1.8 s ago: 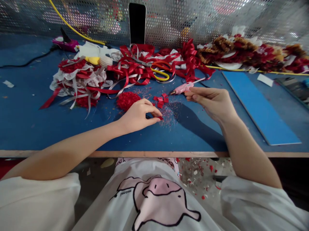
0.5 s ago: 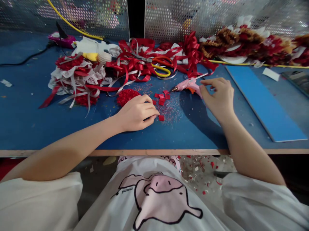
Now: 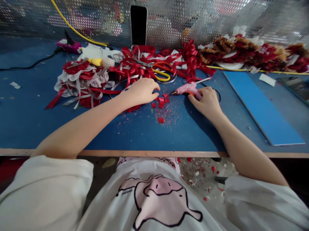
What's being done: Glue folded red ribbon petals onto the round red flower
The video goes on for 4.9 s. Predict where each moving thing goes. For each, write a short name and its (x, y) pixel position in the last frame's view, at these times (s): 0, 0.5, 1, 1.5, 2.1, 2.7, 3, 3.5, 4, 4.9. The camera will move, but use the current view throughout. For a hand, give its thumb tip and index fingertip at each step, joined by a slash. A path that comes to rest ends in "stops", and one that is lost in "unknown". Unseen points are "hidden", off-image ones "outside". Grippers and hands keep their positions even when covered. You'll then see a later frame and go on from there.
pink hot glue gun: (188, 89) (196, 82) (198, 81) (197, 79) (197, 79) (185, 103) (184, 104) (181, 105) stops
small red ribbon piece: (167, 98) (167, 99) (168, 95) (169, 128) stops
small red ribbon piece: (161, 120) (161, 120) (161, 120) (161, 120) (160, 114) hidden hidden hidden hidden hidden
left hand: (156, 94)/(159, 92) (165, 101)/(168, 99) (165, 94)/(166, 95) (167, 124)/(173, 121) (158, 113)/(159, 114) (160, 124)/(164, 125) (160, 126)/(165, 126) stops
right hand: (189, 96)/(196, 97) (196, 91)/(206, 96) (197, 90)/(203, 95) (196, 90)/(199, 90) (196, 90)/(198, 87) (183, 109)/(191, 105) (186, 109)/(192, 107) (185, 110)/(189, 108) (186, 108)/(189, 108) (187, 107)/(189, 108)

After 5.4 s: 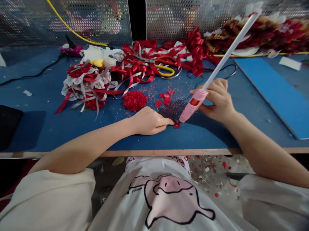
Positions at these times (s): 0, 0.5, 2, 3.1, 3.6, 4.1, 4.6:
pink hot glue gun: (193, 105) (195, 105) (202, 84) (206, 84) stops
right hand: (191, 102)/(191, 97) (191, 102)/(190, 95) (200, 90)/(208, 80) (181, 115)/(178, 116) (179, 123)/(177, 123) stops

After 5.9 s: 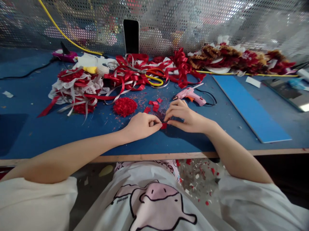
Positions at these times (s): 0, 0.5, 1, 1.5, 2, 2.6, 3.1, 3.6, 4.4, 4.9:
small red ribbon piece: (164, 126) (162, 121) (162, 118) (161, 110) (163, 116) (162, 116) (161, 116) (160, 115) (161, 115) (163, 106)
left hand: (161, 125)/(160, 127) (160, 120)/(159, 123) (160, 119)/(158, 121) (159, 111)/(158, 113) (160, 113)/(158, 118) (161, 115)/(158, 119) (160, 114)/(158, 119) (158, 114)/(156, 118) (159, 112)/(156, 118) (155, 103)/(157, 111)
right hand: (168, 123)/(165, 123) (172, 114)/(170, 116) (169, 115)/(162, 117) (163, 113)/(163, 117) (166, 113)/(166, 118) (166, 113)/(164, 118) (165, 113)/(164, 118) (164, 113)/(163, 117) (166, 111)/(165, 116) (167, 103)/(166, 109)

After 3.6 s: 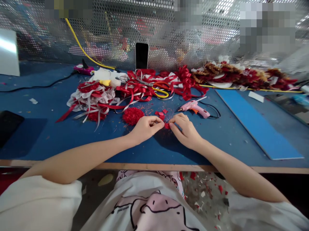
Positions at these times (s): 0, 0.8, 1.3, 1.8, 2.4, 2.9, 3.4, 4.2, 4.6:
small red ribbon piece: (167, 126) (167, 125) (170, 117) (170, 120) (168, 122) (168, 122) (168, 122) stops
left hand: (165, 125)/(163, 128) (166, 123)/(163, 128) (163, 115)/(164, 121) (164, 117)/(164, 124) (167, 119)/(164, 125) (167, 120)/(164, 125) (167, 120)/(164, 126) (166, 121)/(164, 124) (167, 119)/(166, 122)
right hand: (170, 123)/(170, 127) (172, 122)/(171, 126) (173, 115)/(172, 120) (174, 119)/(172, 123) (172, 121)/(171, 124) stops

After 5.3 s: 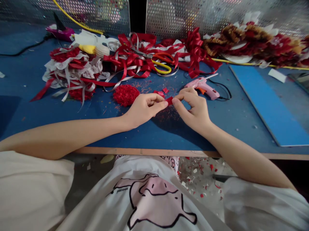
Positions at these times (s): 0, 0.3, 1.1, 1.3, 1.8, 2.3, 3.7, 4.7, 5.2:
left hand: (169, 105)/(166, 108) (167, 103)/(164, 108) (164, 104)/(159, 109) (164, 104)/(160, 109) (170, 104)/(167, 101) (170, 104)/(167, 101) (169, 103)/(167, 105) stops
right hand: (174, 100)/(173, 106) (175, 100)/(172, 107) (168, 104)/(167, 103) (169, 104)/(167, 104) (173, 100)/(172, 102) (172, 102)/(170, 104) (170, 104)/(170, 103) (171, 104)/(170, 105) (170, 102)/(168, 102)

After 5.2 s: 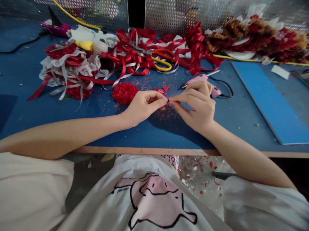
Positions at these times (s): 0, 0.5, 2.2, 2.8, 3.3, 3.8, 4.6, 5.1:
round red ribbon flower: (125, 93) (125, 93) (125, 93) (124, 96) (171, 125) (170, 125) (168, 116) (168, 113)
small red ribbon piece: (168, 101) (169, 100) (171, 97) (183, 86) (181, 92) (172, 104) (166, 98) (165, 100)
left hand: (171, 102)/(167, 106) (169, 98)/(168, 105) (164, 95)/(167, 99) (135, 100)/(126, 91) (172, 116)/(175, 112) (173, 108)/(172, 104) (170, 99)/(166, 102) (166, 102)/(165, 105)
right hand: (171, 101)/(169, 101) (174, 99)/(173, 102) (177, 96)/(175, 98) (189, 86)/(185, 90) (185, 92)/(183, 94) (175, 103)/(174, 104) (170, 131)/(169, 106) (198, 91)/(205, 90)

